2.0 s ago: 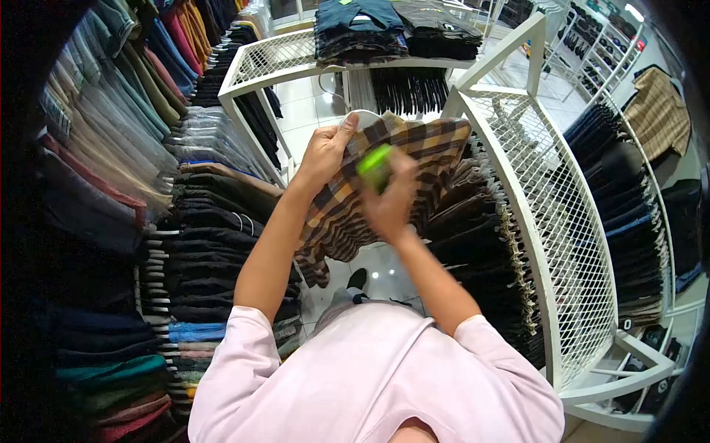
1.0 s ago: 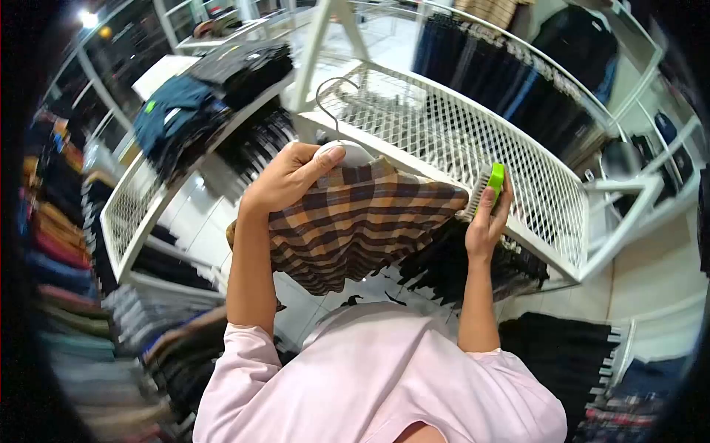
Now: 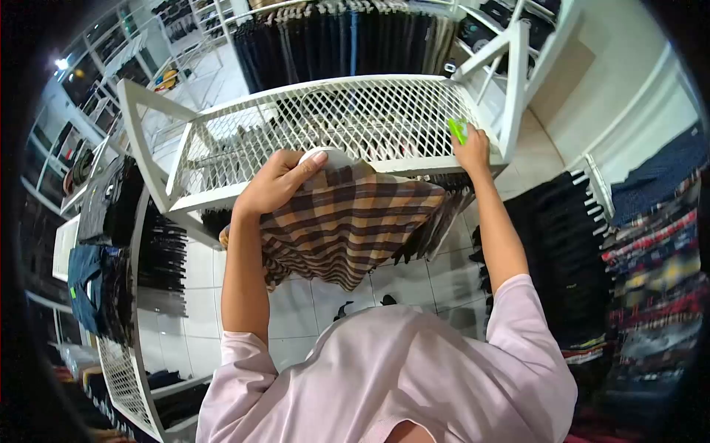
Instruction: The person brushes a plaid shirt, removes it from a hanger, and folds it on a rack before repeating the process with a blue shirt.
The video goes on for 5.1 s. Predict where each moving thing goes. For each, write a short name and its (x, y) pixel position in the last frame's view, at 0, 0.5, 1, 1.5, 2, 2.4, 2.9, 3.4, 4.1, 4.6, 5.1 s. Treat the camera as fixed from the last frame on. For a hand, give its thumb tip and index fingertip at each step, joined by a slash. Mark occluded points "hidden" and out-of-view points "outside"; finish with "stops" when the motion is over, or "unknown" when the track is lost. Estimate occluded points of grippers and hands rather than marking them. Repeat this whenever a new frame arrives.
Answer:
yellow and brown plaid shirt: (344, 221) (270, 257) (245, 316) (244, 343) (271, 282) (320, 217) (312, 104) (311, 119) (313, 123) stops
white hanger with red label: (331, 158) (229, 200) (176, 269) (183, 274) (199, 228) (286, 134) (317, 25) (305, 46) (308, 56) stops
left hand: (322, 155)/(306, 185) (213, 197)/(224, 221) (216, 262)/(184, 285) (195, 311)/(177, 283) (186, 276)/(187, 245) (227, 226)/(203, 227) (239, 85)/(209, 88) (263, 61)/(252, 71) (276, 76)/(260, 88) stops
right hand: (456, 137)/(470, 123) (310, 207)/(305, 194) (252, 283)/(249, 274) (241, 242)/(222, 216) (284, 200)/(282, 184) (372, 159)/(373, 142) (389, 63)/(395, 56) (344, 53)/(356, 53) (337, 68)/(363, 73) stops

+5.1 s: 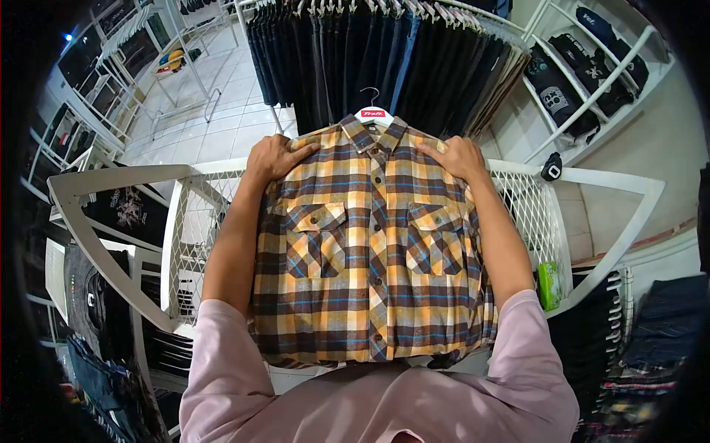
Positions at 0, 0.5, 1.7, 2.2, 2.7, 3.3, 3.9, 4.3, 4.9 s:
yellow and brown plaid shirt: (375, 249) (373, 246) (368, 244) (365, 241) (371, 243) (365, 240) (367, 233) stops
white hanger with red label: (373, 114) (371, 114) (371, 109) (370, 121) (374, 135) (370, 134) (379, 116) (371, 116) hidden
left hand: (317, 147)/(285, 159) (315, 147)/(282, 157) (297, 133)/(288, 142) (286, 116)/(282, 125) (321, 126)/(305, 134) (333, 122)/(327, 124) (332, 107)/(321, 111) (334, 103)/(329, 110) (332, 104)/(322, 105)
right hand: (419, 150)/(449, 161) (416, 149)/(446, 160) (377, 114)/(387, 97) (376, 136)/(373, 114) (397, 132)/(406, 132) (353, 113)/(358, 101) (379, 78)/(375, 74) (368, 89)/(361, 87) (384, 120)/(367, 123)

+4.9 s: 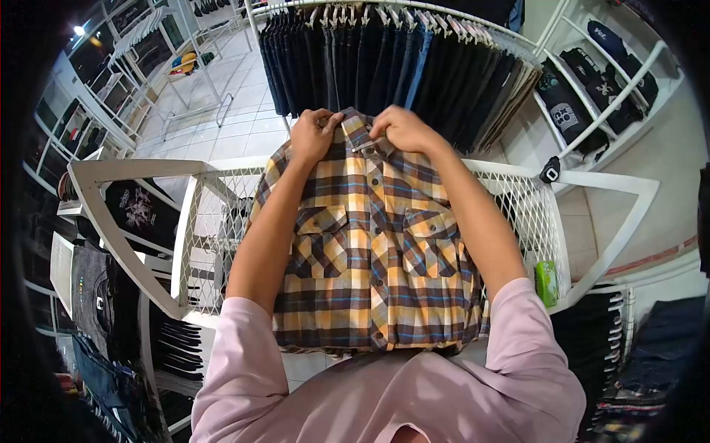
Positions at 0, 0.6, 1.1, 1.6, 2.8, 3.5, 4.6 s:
yellow and brown plaid shirt: (372, 238) (368, 241) (374, 241) (376, 243) (369, 250) (370, 262) (372, 242)
left hand: (341, 117)/(331, 117) (356, 285)/(340, 261) (348, 291)/(325, 285) (363, 290)/(331, 291) (349, 385)/(345, 384) (285, 386)/(296, 382) (341, 361)/(321, 354)
right hand: (390, 132)/(373, 136) (475, 191)/(481, 186) (441, 186)/(450, 183) (402, 195)/(415, 201) (390, 390)/(403, 369) (446, 384)/(440, 377) (372, 373)/(378, 361)

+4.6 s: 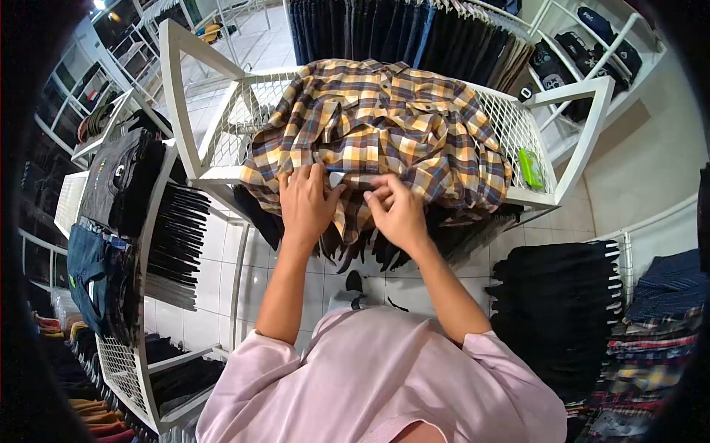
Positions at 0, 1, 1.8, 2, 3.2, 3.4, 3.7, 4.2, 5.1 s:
white hanger with red label: (339, 179) (384, 191) (344, 208) (291, 271) (173, 322) (168, 319) (166, 316) (172, 314) hidden
left hand: (341, 186)/(325, 175) (321, 193)/(331, 163) (365, 236)/(366, 233) (301, 299)/(298, 286) (195, 330)/(186, 325) (185, 328)/(176, 322) (176, 323)/(169, 317) (198, 328)/(194, 324) (323, 157)/(294, 134)
right hand: (368, 196)/(375, 185) (396, 246)/(403, 227) (392, 313)/(379, 284) (378, 266)/(372, 236) (200, 332)/(197, 325) (188, 328)/(182, 321) (179, 323)/(176, 316) (202, 325)/(201, 318) (424, 182)/(446, 168)

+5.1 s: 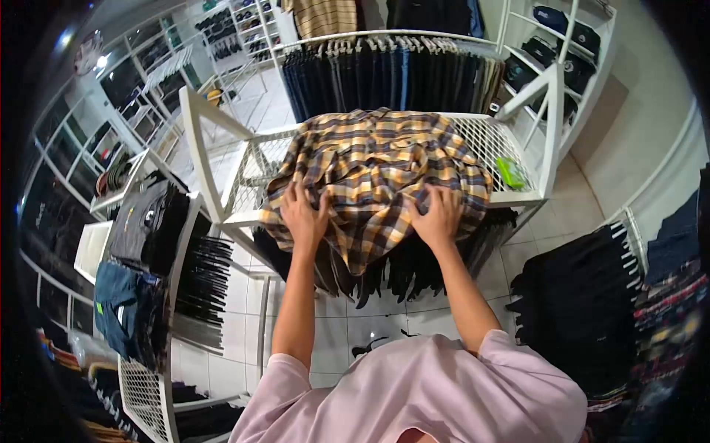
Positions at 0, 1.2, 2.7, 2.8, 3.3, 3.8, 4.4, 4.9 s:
yellow and brown plaid shirt: (375, 177) (379, 198) (374, 165) (372, 187) (391, 207) (405, 226) (349, 263) (352, 259)
left hand: (326, 193)/(300, 177) (333, 124)/(326, 118) (209, 81)/(198, 78) (232, 109)/(225, 104) (305, 182)/(279, 150) (272, 193)/(274, 177) (325, 260)/(337, 281) (253, 220)/(300, 223)
right hand: (412, 202)/(428, 186) (415, 115)/(417, 114) (516, 51)/(511, 44) (493, 93)/(492, 87) (518, 111)/(518, 109) (526, 201)/(523, 203) (394, 230)/(382, 228) (406, 225)/(407, 218)

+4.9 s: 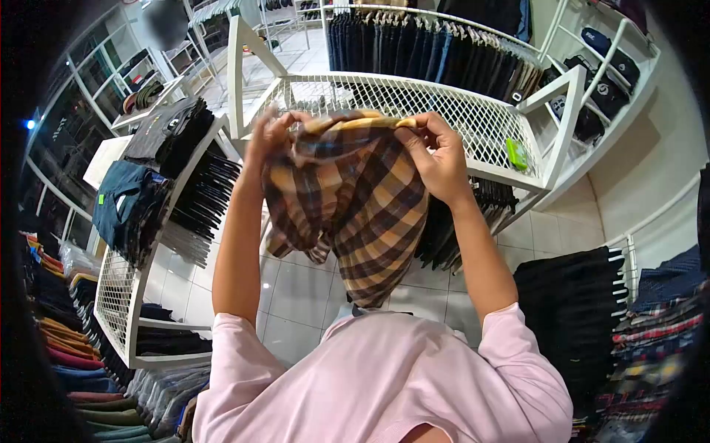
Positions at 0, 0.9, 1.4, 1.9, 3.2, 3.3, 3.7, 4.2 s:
yellow and brown plaid shirt: (349, 194) (419, 203) (396, 209) (391, 205) (369, 65) (372, 52) (382, 111) (385, 109)
left hand: (270, 104)/(309, 123) (433, 115)/(446, 131) (387, 119)/(407, 129) (385, 112)/(383, 114) outside outside (338, 32)/(327, 39) (337, 37)/(334, 47)
right hand: (396, 134)/(400, 131) (448, 205)/(445, 188) (430, 202)/(410, 191) (420, 193)/(413, 181) (545, 65)/(542, 68) (527, 27)/(530, 33) (470, 67)/(473, 72) (469, 79)/(472, 79)

